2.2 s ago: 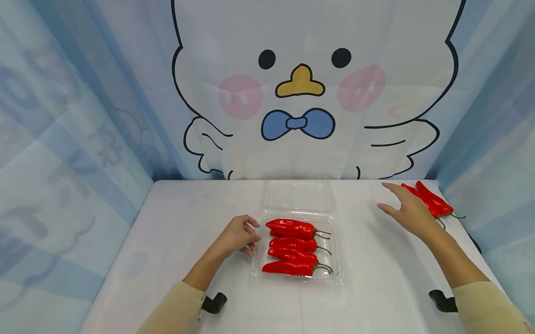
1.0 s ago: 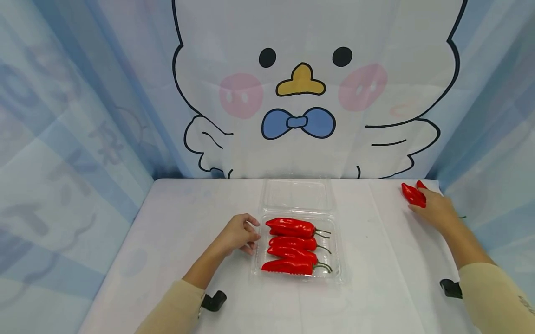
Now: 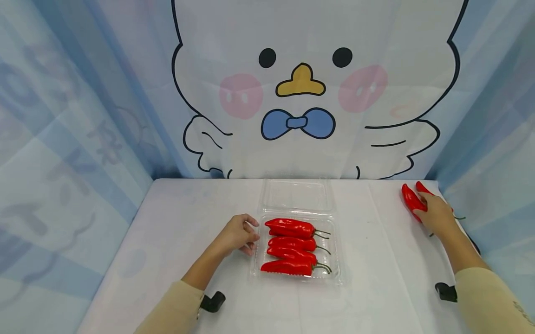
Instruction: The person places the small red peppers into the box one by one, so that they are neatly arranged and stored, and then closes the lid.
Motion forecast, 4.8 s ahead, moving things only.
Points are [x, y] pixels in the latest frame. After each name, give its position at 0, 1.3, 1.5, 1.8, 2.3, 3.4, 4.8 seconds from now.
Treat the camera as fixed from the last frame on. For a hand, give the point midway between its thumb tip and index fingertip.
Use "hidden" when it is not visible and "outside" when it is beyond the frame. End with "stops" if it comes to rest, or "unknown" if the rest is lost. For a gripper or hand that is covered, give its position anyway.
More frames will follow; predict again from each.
red pepper: [415, 203] [411, 204] [411, 204] [410, 205] [401, 206] [358, 211] [296, 234]
right hand: [418, 203] [416, 208] [416, 209] [415, 210] [404, 210] [362, 214] [305, 235]

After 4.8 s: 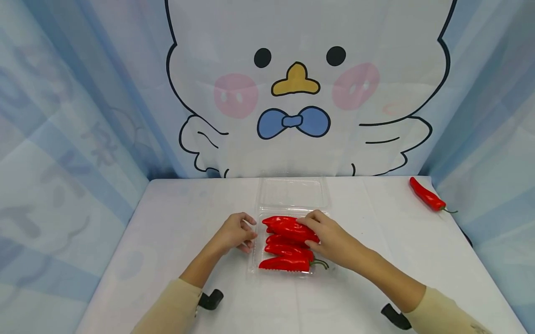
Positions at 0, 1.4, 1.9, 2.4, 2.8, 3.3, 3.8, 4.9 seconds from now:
right hand: [303, 232] [297, 240] [297, 241] [299, 241] [305, 238] [326, 228] [355, 214] [415, 194]

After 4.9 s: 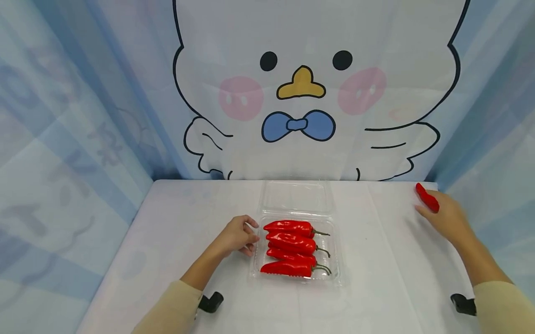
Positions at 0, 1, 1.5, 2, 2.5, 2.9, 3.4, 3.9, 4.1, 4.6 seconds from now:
red pepper: [430, 199] [424, 205] [424, 205] [424, 205] [426, 206] [425, 205] [416, 204] [398, 205] [389, 207] [364, 211]
right hand: [421, 201] [434, 206] [433, 208] [435, 209] [436, 211] [433, 210] [423, 209] [403, 209] [394, 211] [371, 213]

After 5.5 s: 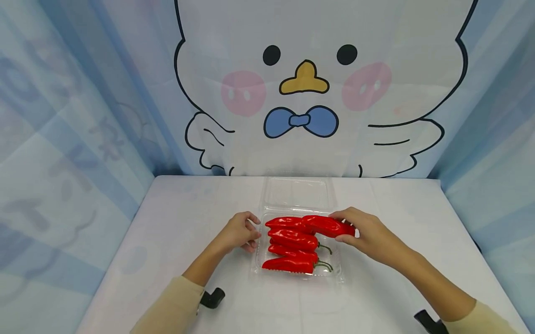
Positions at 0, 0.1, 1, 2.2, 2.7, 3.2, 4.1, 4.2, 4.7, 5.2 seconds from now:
red pepper: [329, 226] [324, 228] [298, 246] [292, 252] stops
right hand: [333, 228] [329, 230] [305, 247] [298, 255] [303, 252] [303, 253] [303, 253] [304, 252] [309, 241] [315, 228]

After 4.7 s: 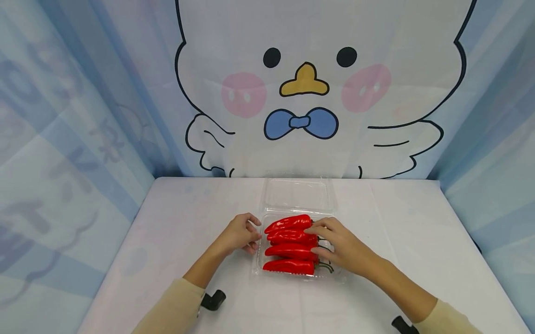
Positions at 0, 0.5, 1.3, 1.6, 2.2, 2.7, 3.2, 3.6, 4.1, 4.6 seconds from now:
clear plastic box with hinged lid: [299, 232] [299, 232] [299, 232] [299, 232] [299, 232] [299, 233] [300, 231] [300, 227] [300, 218] [300, 211]
right hand: [310, 242] [315, 229] [330, 196] [333, 187] [333, 182] [332, 185] [333, 181] [334, 173] [337, 163] [340, 163]

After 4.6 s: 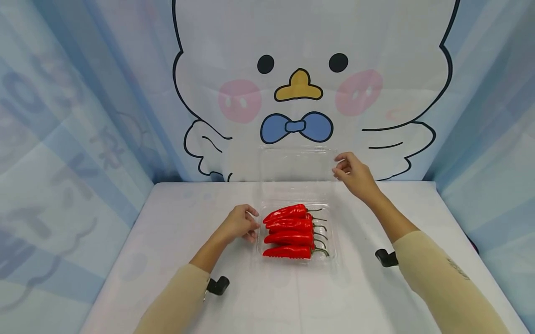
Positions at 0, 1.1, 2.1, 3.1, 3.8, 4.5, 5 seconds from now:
left hand: [261, 220] [262, 208] [250, 207] [258, 231] [259, 241] stops
right hand: [335, 165] [339, 187] [340, 210] [339, 225] [340, 229] [335, 243] [335, 243]

